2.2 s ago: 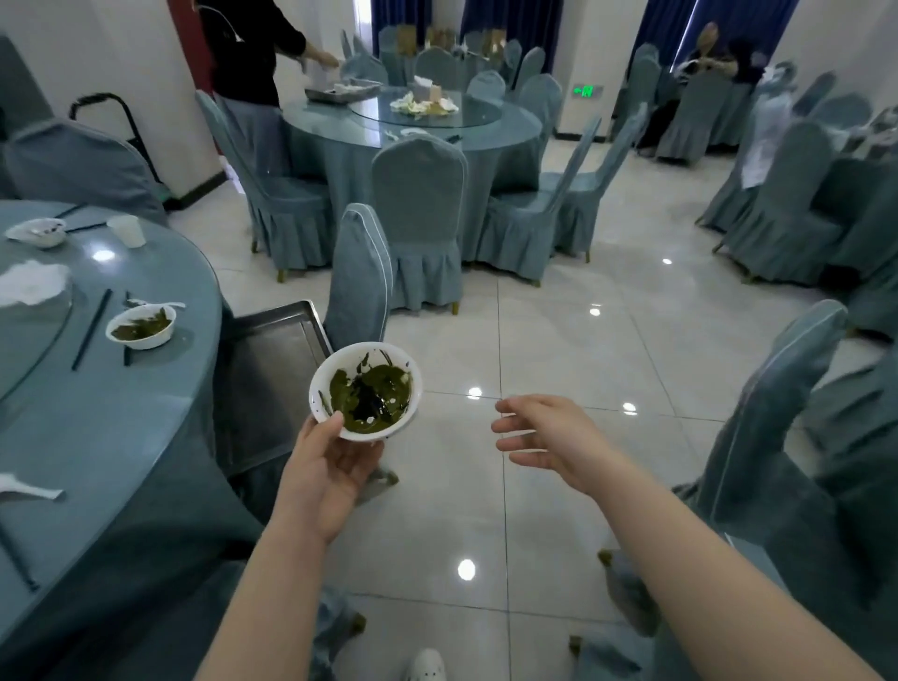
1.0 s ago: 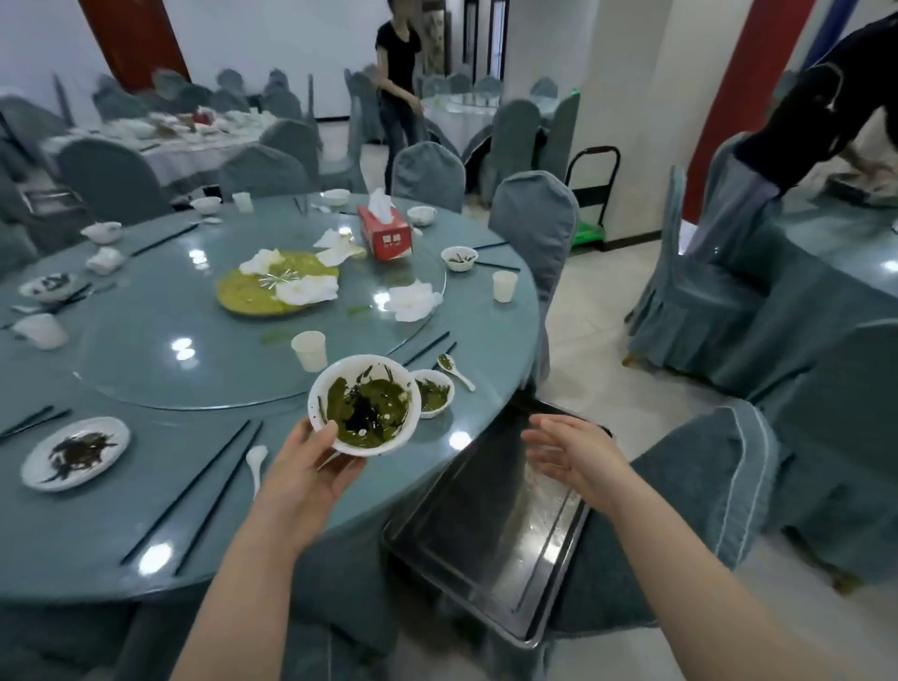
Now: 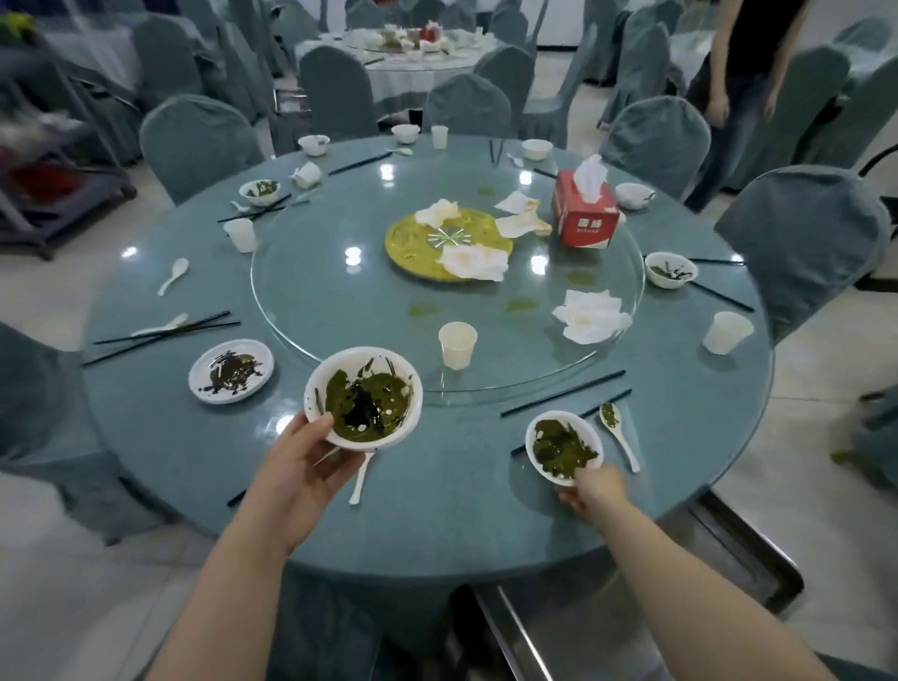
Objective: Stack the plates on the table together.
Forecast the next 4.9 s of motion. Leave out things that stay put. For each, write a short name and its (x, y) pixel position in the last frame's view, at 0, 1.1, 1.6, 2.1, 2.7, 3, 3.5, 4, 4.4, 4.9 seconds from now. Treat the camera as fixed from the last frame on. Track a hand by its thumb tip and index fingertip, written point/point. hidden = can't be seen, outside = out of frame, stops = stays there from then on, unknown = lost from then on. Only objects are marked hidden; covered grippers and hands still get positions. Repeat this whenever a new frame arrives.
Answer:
white bowl with leafy leftovers: (363, 397) (816, 662) outside outside outside outside outside (869, 278) (770, 272) (753, 284)
white bowl with green leaves: (563, 448) (864, 581) outside outside outside outside outside (839, 262) (748, 260) (737, 277)
left hand: (334, 418)/(341, 401) (787, 601)/(778, 567) outside outside outside outside outside (862, 274)/(854, 277) (773, 268)/(753, 274) (758, 288)/(752, 288)
right hand: (581, 478)/(578, 473) outside outside outside outside outside outside outside (773, 247)/(767, 252) (690, 264)/(697, 264)

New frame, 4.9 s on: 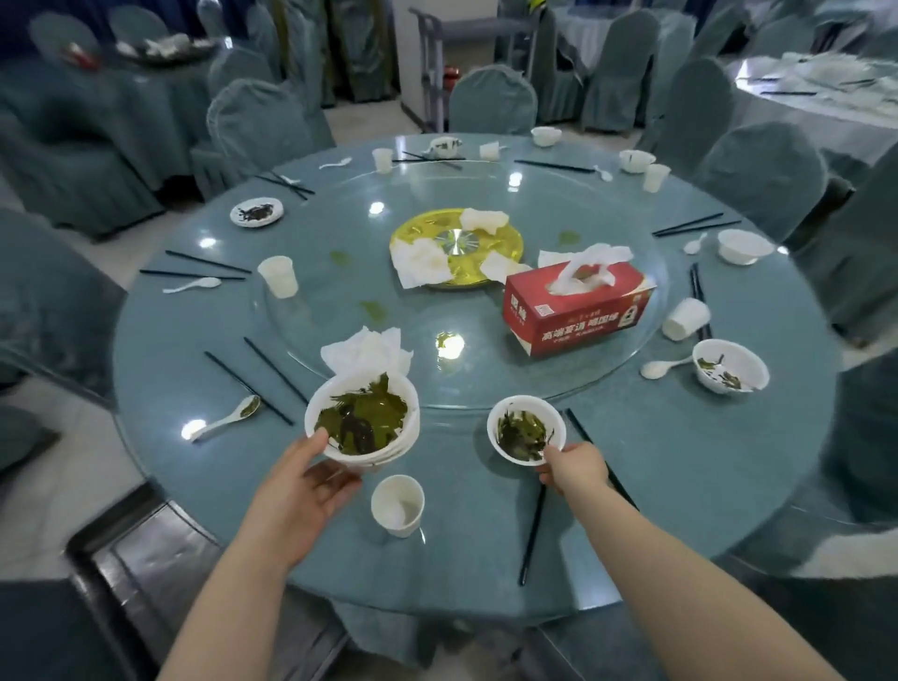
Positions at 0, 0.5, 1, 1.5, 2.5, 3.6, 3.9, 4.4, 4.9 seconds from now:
white bowl with leafy leftovers: (369, 447) (410, 482) (497, 626) (634, 579) (841, 507) (817, 480) (842, 464) outside hidden
white bowl with green leaves: (362, 416) (413, 443) hidden hidden hidden hidden hidden hidden hidden
white bowl with dark scraps: (525, 430) (514, 392) (519, 524) (725, 579) (771, 443) (743, 444) (767, 426) hidden hidden
white bowl with green scraps: (730, 368) (730, 368) (730, 368) (730, 368) (730, 368) (727, 364) (777, 338) outside outside
left hand: (331, 434)/(339, 432) (378, 458)/(384, 441) (462, 553)/(483, 551) (709, 619)/(717, 587) (801, 475)/(790, 461) (801, 473)/(777, 466) (828, 450)/(795, 440) outside outside
right hand: (548, 452)/(550, 459) (558, 425)/(556, 418) (590, 570)/(603, 531) (846, 626)/(819, 602) outside (760, 380)/(766, 391) (827, 356)/(843, 365) outside outside

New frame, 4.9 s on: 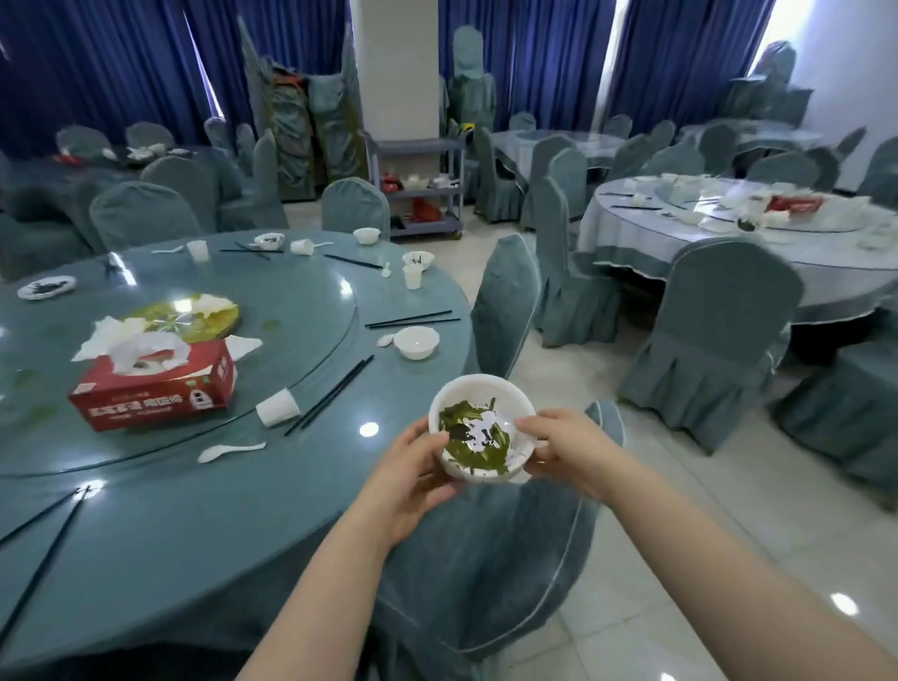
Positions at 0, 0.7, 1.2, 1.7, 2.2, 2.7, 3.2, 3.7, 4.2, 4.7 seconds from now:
white bowl with green scraps: (481, 427) (618, 350) (593, 299) (498, 309) (440, 331) (433, 338) (431, 279) (434, 239) (425, 240) (426, 234)
empty white bowl: (417, 341) (417, 341) (417, 341) (417, 341) (417, 341) (420, 338) (454, 251) (455, 221) (429, 244) (421, 266)
left hand: (452, 440)/(454, 425) (613, 350)/(604, 341) (587, 299)/(585, 287) (511, 313)/(499, 302) (456, 335)/(443, 331) (448, 345)/(438, 338) (442, 281)/(436, 276) (446, 240)/(442, 240) (435, 240)/(430, 237) (437, 235)/(431, 234)
right hand: (514, 428)/(510, 429) (645, 351)/(644, 345) (616, 266)/(612, 282) (520, 268)/(521, 284) (464, 313)/(465, 316) (440, 331)/(442, 331) (469, 253)/(472, 257) (467, 221)/(467, 224) (441, 240)/(442, 244) (427, 256)/(424, 258)

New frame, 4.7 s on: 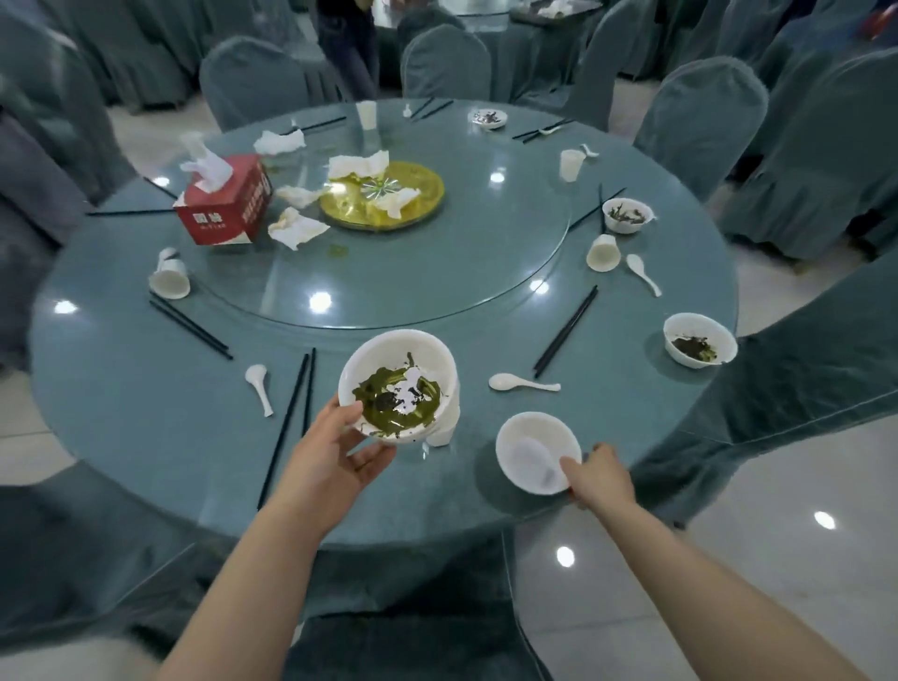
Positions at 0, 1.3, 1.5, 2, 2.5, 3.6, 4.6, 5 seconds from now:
white bowl with green scraps: (397, 385) (581, 325) (580, 330) (581, 348) (639, 390) hidden hidden hidden
empty white bowl: (537, 452) (638, 375) (638, 375) hidden hidden hidden hidden hidden
white bowl with dark greens: (699, 340) (698, 342) (685, 334) (636, 373) (669, 326) outside (885, 148) (841, 142)
left hand: (365, 406)/(373, 390) (570, 338)/(561, 332) (573, 344)/(558, 338) (572, 369)/(563, 361) (621, 401)/(611, 384) outside outside/(889, 153) (853, 152)/(844, 157)
right hand: (568, 464)/(581, 462) (710, 356)/(693, 387) (710, 352)/(705, 366) (665, 365)/(674, 374) (734, 313)/(733, 318) outside outside (892, 93)/(883, 103)

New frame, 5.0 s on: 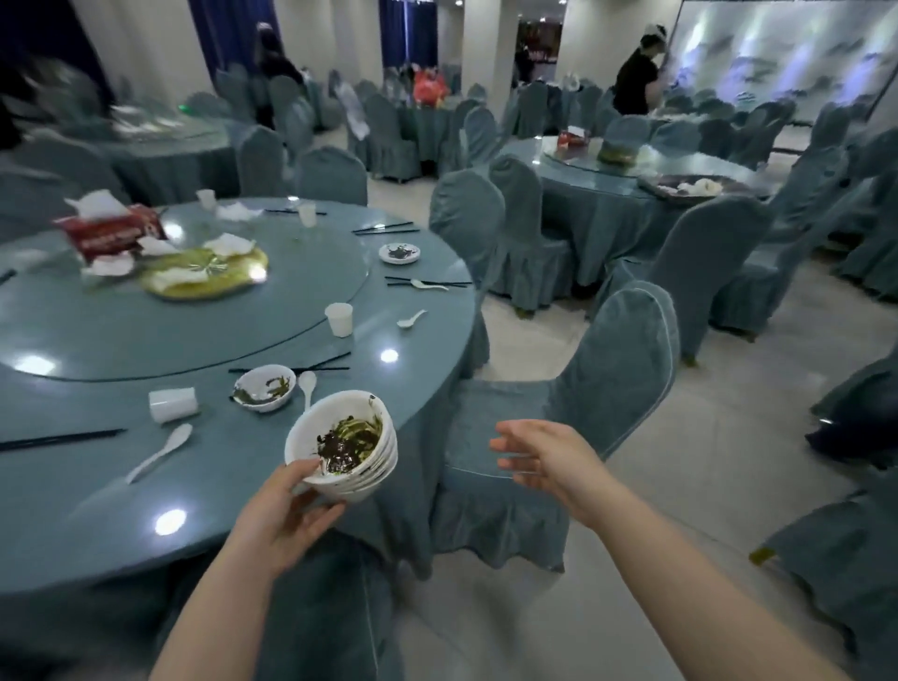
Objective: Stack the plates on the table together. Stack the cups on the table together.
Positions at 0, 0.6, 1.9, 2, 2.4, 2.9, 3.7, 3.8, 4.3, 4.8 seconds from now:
white bowl with dark greens: (340, 441) (249, 391) (184, 383) (193, 376) hidden hidden hidden hidden hidden hidden
white bowl with green strips: (264, 388) (264, 388) (207, 337) (206, 340) (270, 290) (378, 263) (413, 251) stops
white soup spoon: (427, 285) (427, 285) (427, 285) (427, 285) (427, 285) (427, 285) (427, 285) (427, 285) (416, 291) (411, 298)
left hand: (323, 463)/(326, 465) (241, 411)/(243, 413) (172, 390)/(153, 395) (188, 367)/(173, 370) (245, 296)/(250, 289) (328, 245)/(336, 252) (327, 265)/(328, 264) (324, 269)/(325, 266) (345, 305)/(326, 301) (351, 312)/(327, 305)
right hand: (507, 424)/(496, 431) (387, 358)/(381, 363) (225, 331)/(222, 332) (228, 327)/(227, 327) (285, 294)/(283, 296) (380, 268)/(377, 264) (419, 255)/(421, 263) (422, 257)/(425, 269) (422, 292)/(417, 292) (403, 300)/(396, 301)

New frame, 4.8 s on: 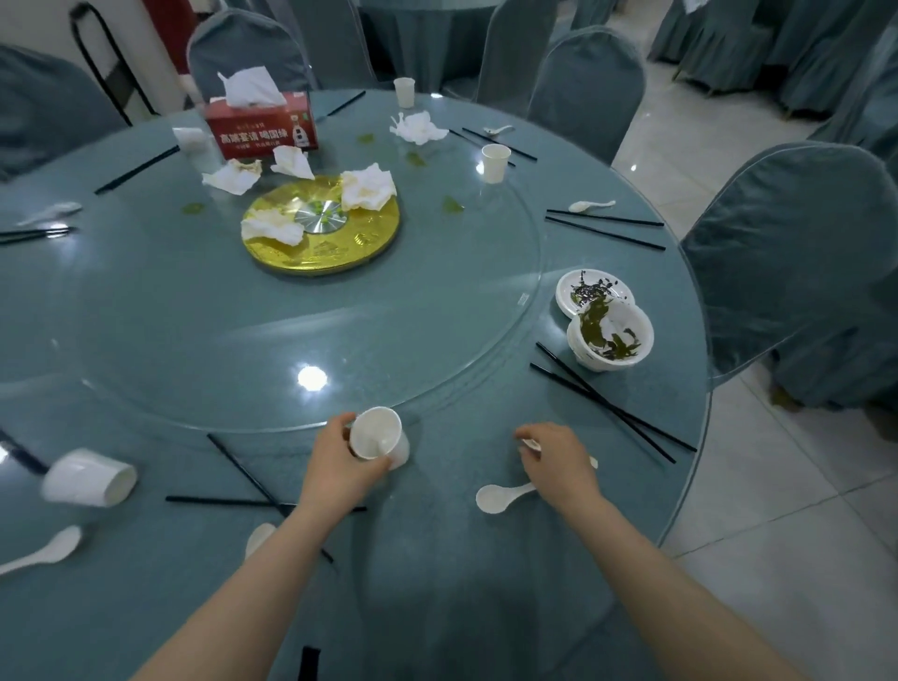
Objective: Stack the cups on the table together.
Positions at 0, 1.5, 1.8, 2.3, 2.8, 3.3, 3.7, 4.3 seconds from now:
white paper cup: (379, 437) outside outside hidden hidden hidden hidden outside
white paper cup: (90, 479) (60, 522) outside hidden hidden hidden hidden outside
left hand: (394, 456)/(368, 417) outside outside unknown
right hand: (524, 444)/(514, 432) (30, 565)/(24, 503) outside unknown

